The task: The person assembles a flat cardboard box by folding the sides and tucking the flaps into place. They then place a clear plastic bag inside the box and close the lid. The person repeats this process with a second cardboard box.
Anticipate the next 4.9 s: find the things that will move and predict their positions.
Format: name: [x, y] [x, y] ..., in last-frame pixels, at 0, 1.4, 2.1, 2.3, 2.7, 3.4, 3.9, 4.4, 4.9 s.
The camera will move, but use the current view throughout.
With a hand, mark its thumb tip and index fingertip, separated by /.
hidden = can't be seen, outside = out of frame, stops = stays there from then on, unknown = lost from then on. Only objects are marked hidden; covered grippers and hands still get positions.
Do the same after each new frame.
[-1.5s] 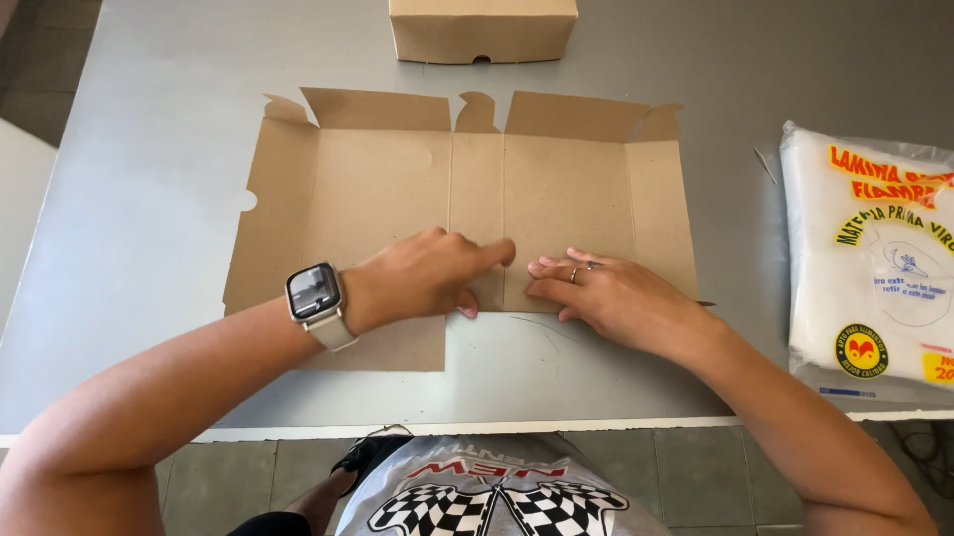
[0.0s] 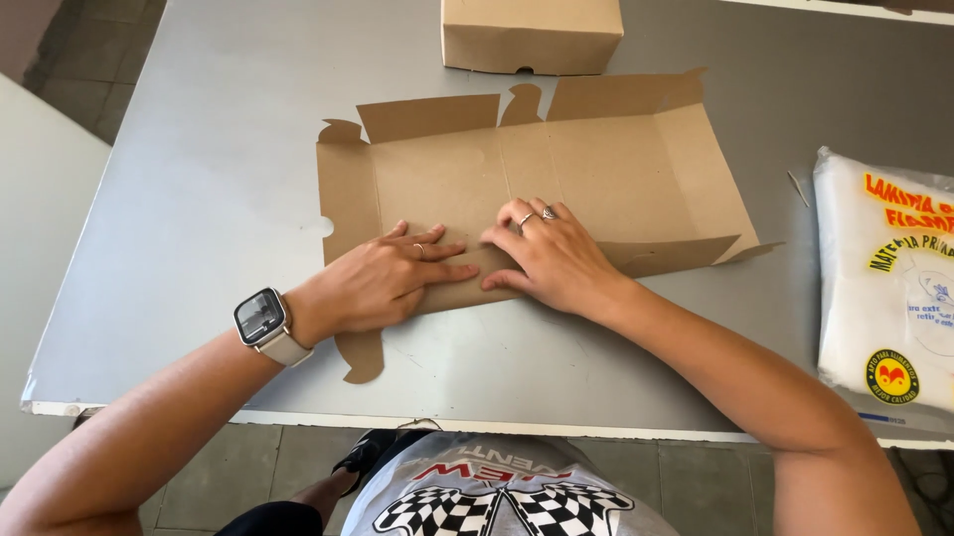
brown cardboard box with hinged lid: [522, 194] [527, 193] [539, 193] [542, 197] [535, 197] [557, 214] [570, 229] [570, 252] [572, 250]
left hand: [417, 282]/[475, 276] [353, 322]/[372, 285] [375, 302]/[337, 241] [359, 308]/[335, 280] [378, 274]/[359, 281] [405, 295]/[384, 293] [406, 364]/[403, 288] [388, 139]/[393, 133] [402, 136]/[404, 130]
right hand: [483, 286]/[490, 240] [465, 309]/[479, 263] [467, 295]/[481, 256] [475, 279]/[474, 237] [466, 273]/[448, 268] [462, 294]/[459, 269] [503, 324]/[498, 269] [477, 155]/[473, 153] [475, 150]/[474, 151]

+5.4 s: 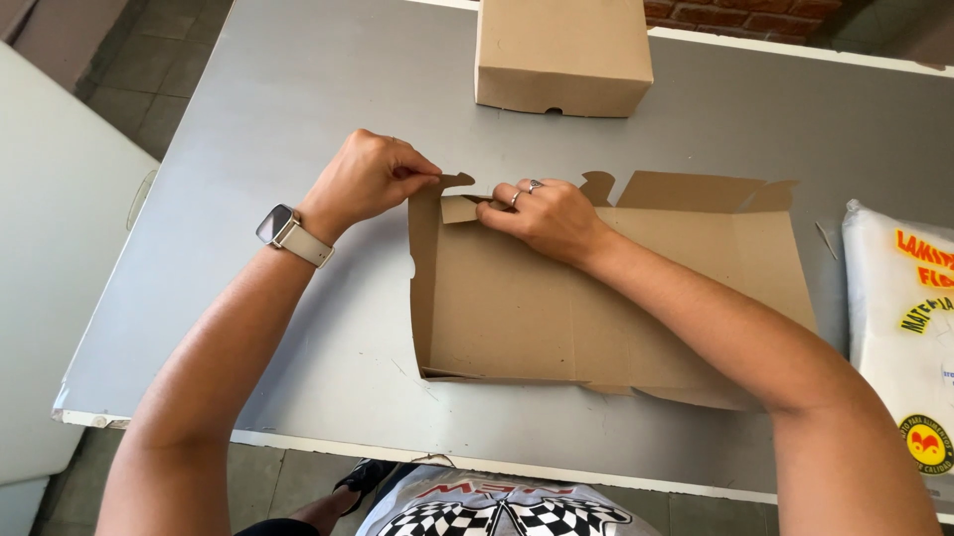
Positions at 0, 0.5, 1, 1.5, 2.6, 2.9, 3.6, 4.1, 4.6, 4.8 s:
brown cardboard box with hinged lid: [601, 292] [604, 290] [611, 292] [560, 270] [495, 240] [498, 237] [499, 265] [488, 277] stops
left hand: [429, 180]/[434, 175] [432, 191]/[439, 187] [432, 181]/[431, 204] [409, 129]/[432, 106] [607, 327]/[581, 344] [609, 334]/[583, 351] [588, 411]/[583, 348] [593, 197]/[603, 186] [588, 205]/[602, 195] [584, 211]/[603, 198]
right hand: [495, 203]/[489, 209] [504, 187]/[501, 196] [502, 197]/[496, 193] [617, 234]/[583, 221] [699, 349]/[704, 344] [673, 343]/[684, 343] [703, 342]/[715, 328] [692, 202]/[686, 192] [660, 200]/[650, 204] [652, 202]/[646, 206]

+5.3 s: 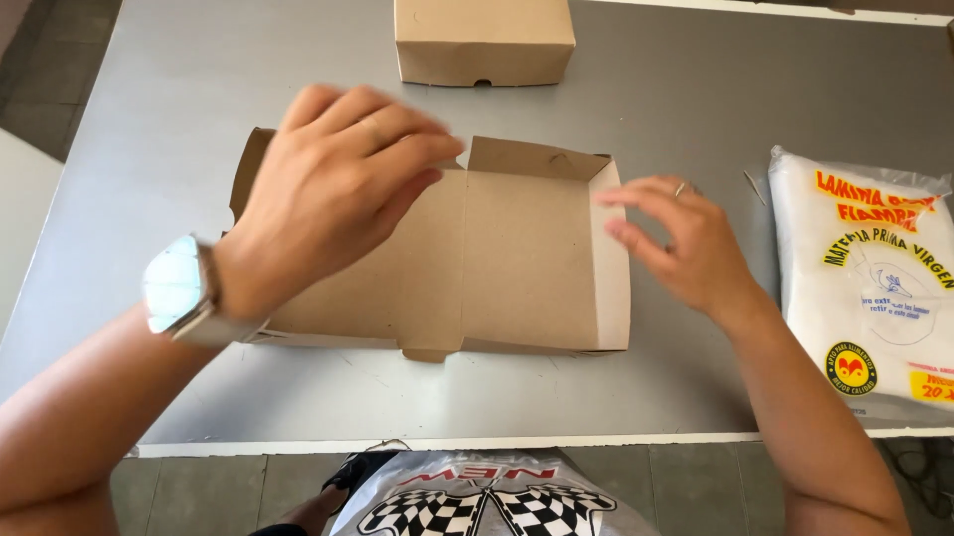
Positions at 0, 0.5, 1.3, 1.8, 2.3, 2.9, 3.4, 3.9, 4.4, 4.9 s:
brown cardboard box with hinged lid: [432, 250] [418, 245] [424, 240] [476, 247] [473, 221] [546, 226] [537, 224] [515, 202] [453, 215] [515, 211]
left hand: [435, 151]/[451, 150] [381, 338]/[362, 302] [341, 327]/[398, 327] [379, 335]/[423, 354] [377, 263]/[342, 247] [361, 282]/[433, 256] [464, 344]/[456, 325] [487, 322]/[470, 340] [501, 334]/[494, 340] [479, 346]/[482, 350]
right hand: [613, 224]/[600, 204] [555, 338]/[558, 344] [536, 330]/[543, 341] [492, 337]/[497, 341] [586, 291]/[565, 295] [683, 289]/[686, 287] [566, 329]/[568, 328] [575, 294]/[580, 295] [533, 304]/[542, 325] [622, 289]/[609, 275]

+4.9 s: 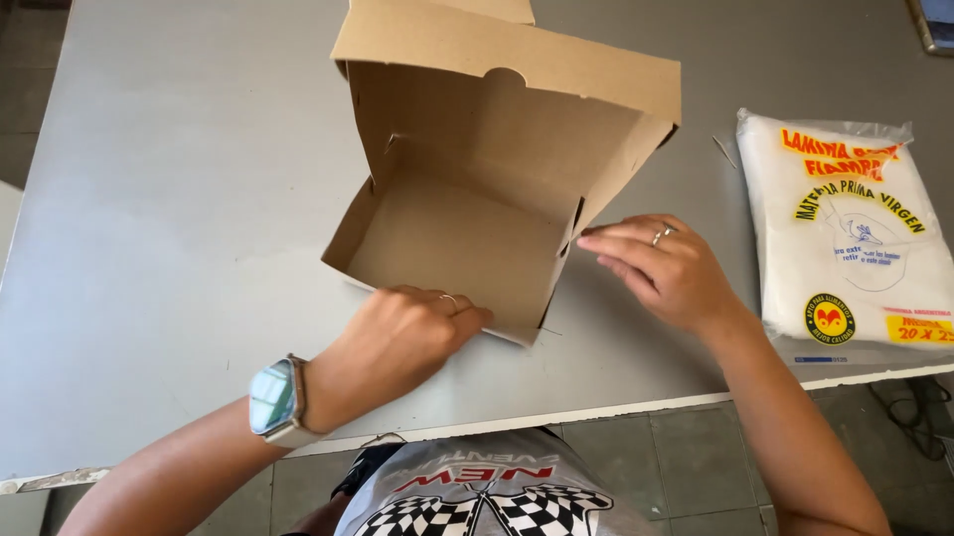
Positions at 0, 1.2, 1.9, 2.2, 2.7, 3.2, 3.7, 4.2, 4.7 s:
brown cardboard box with hinged lid: [484, 186] [624, 180] [654, 177] [689, 167] stops
clear plastic sheet: hidden hidden [856, 186] [722, 289] [679, 258] [669, 264] [642, 239] [597, 246] [650, 233]
left hand: [463, 325]/[466, 329] [630, 308]/[630, 315] [628, 285]/[615, 274] [646, 333]/[640, 171] [555, 165]/[521, 178] [546, 165]/[598, 172] [621, 292]/[626, 236] [557, 285]/[578, 217] [607, 205]/[610, 185]
right hand: [599, 256]/[585, 243] [838, 245]/[825, 237] [872, 210]/[887, 222] [852, 263]/[825, 276] [894, 249]/[705, 219] [717, 228]/[783, 191] [683, 232]/[765, 196] [641, 298]/[632, 220] [758, 201]/[784, 167]

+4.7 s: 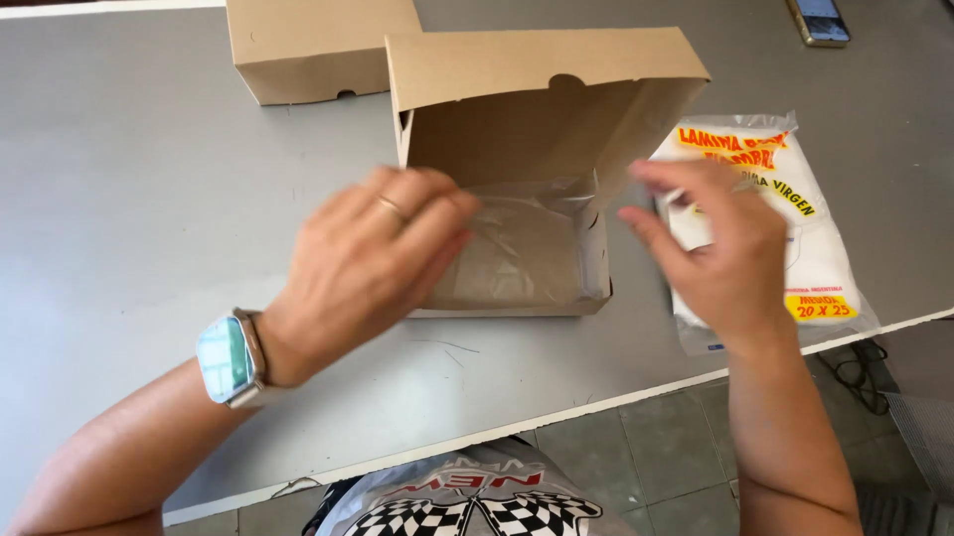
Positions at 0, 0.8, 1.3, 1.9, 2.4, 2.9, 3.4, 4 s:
brown cardboard box with hinged lid: [522, 179] [517, 239] [514, 244] [503, 248] [371, 153] outside outside [296, 1]
left hand: [469, 227]/[468, 206] [383, 242]/[412, 171] [391, 273]/[431, 248] [412, 343]/[421, 267] [286, 269]/[241, 170] [215, 12]/outside [252, 43]/outside [369, 277]/[341, 221]
right hand: [622, 208]/[637, 174] [641, 241]/[667, 204] [622, 272]/[621, 254] [598, 336]/[611, 283] [496, 256]/[520, 190] outside [374, 58]/outside [386, 277]/[391, 213]

